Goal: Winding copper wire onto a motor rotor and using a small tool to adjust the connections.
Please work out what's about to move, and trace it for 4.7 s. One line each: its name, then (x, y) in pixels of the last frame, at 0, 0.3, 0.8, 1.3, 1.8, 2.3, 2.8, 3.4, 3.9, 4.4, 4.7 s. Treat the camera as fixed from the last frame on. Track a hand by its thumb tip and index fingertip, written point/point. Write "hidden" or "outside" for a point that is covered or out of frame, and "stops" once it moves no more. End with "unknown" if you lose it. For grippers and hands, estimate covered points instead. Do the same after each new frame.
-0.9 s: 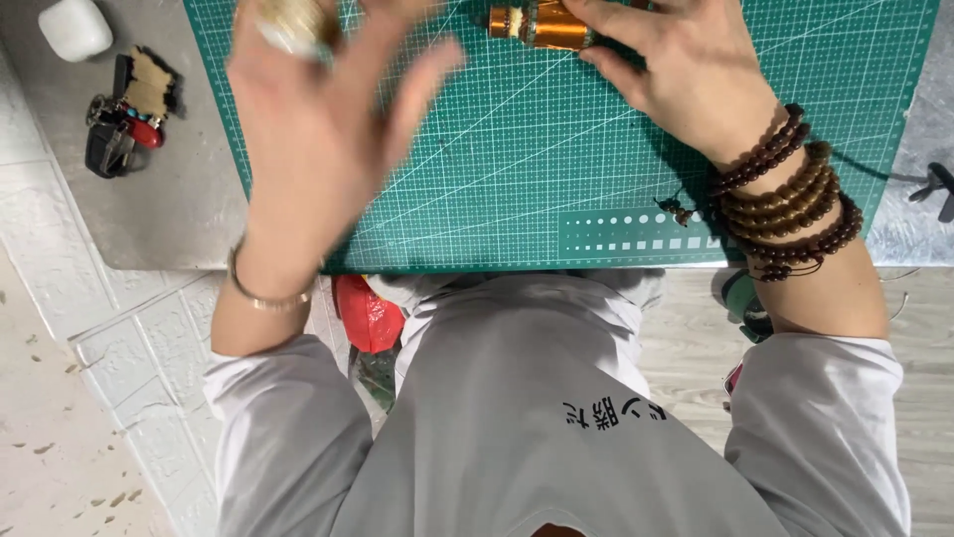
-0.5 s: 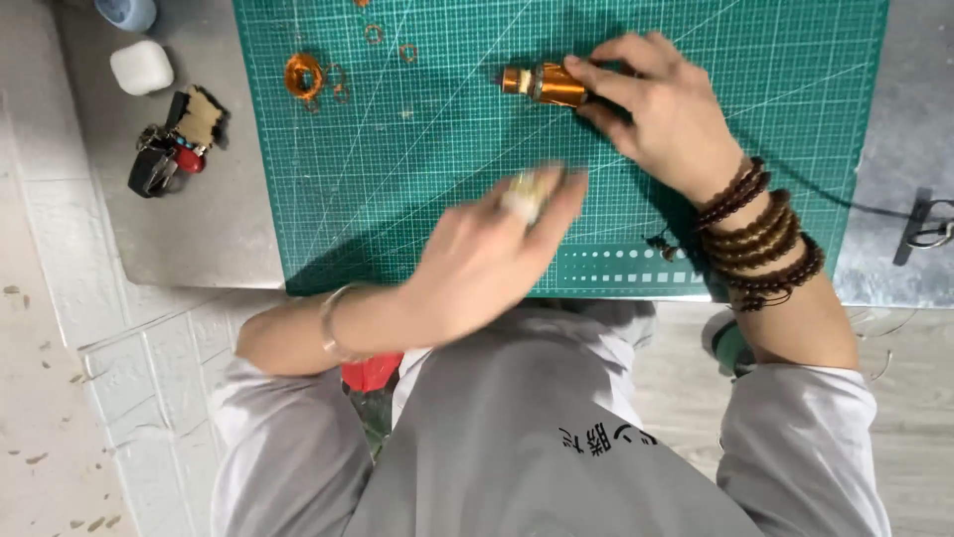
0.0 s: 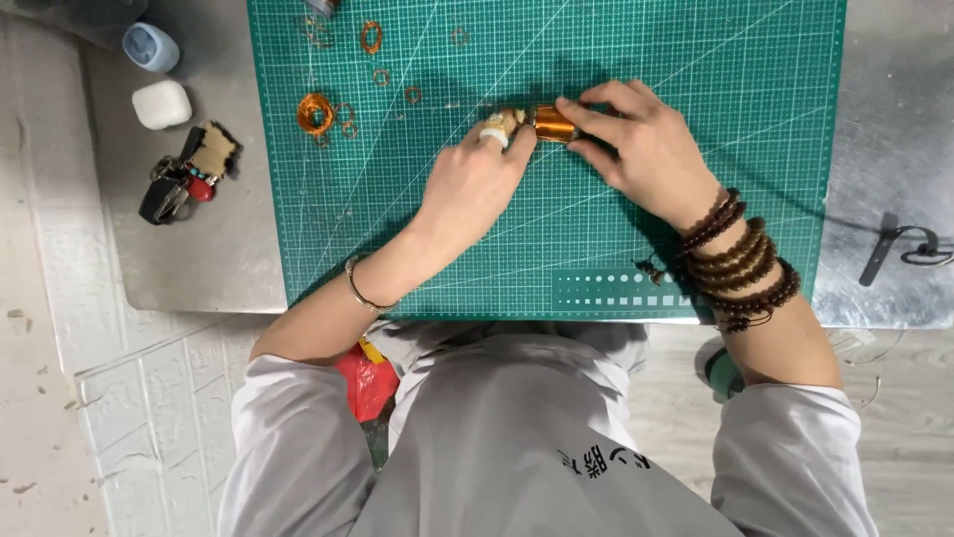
left hand: (499, 143)/(520, 128) (498, 138)/(503, 139) (475, 129)/(469, 134) (503, 115)/(509, 109) (513, 119)/(511, 105) (521, 128)/(523, 116) (521, 130)/(515, 135) (506, 120)/(515, 115) (499, 115)/(507, 113) (531, 139)/(535, 124) (517, 127)/(522, 118)
right hand: (572, 139)/(561, 99) (575, 140)/(566, 97) (578, 138)/(567, 97) (576, 134)/(570, 91) (571, 137)/(565, 89) (531, 119)/(534, 111) (531, 127)/(536, 122) (542, 120)/(547, 119) (551, 120)/(555, 119) (544, 129)/(546, 126) (548, 129)/(553, 127)

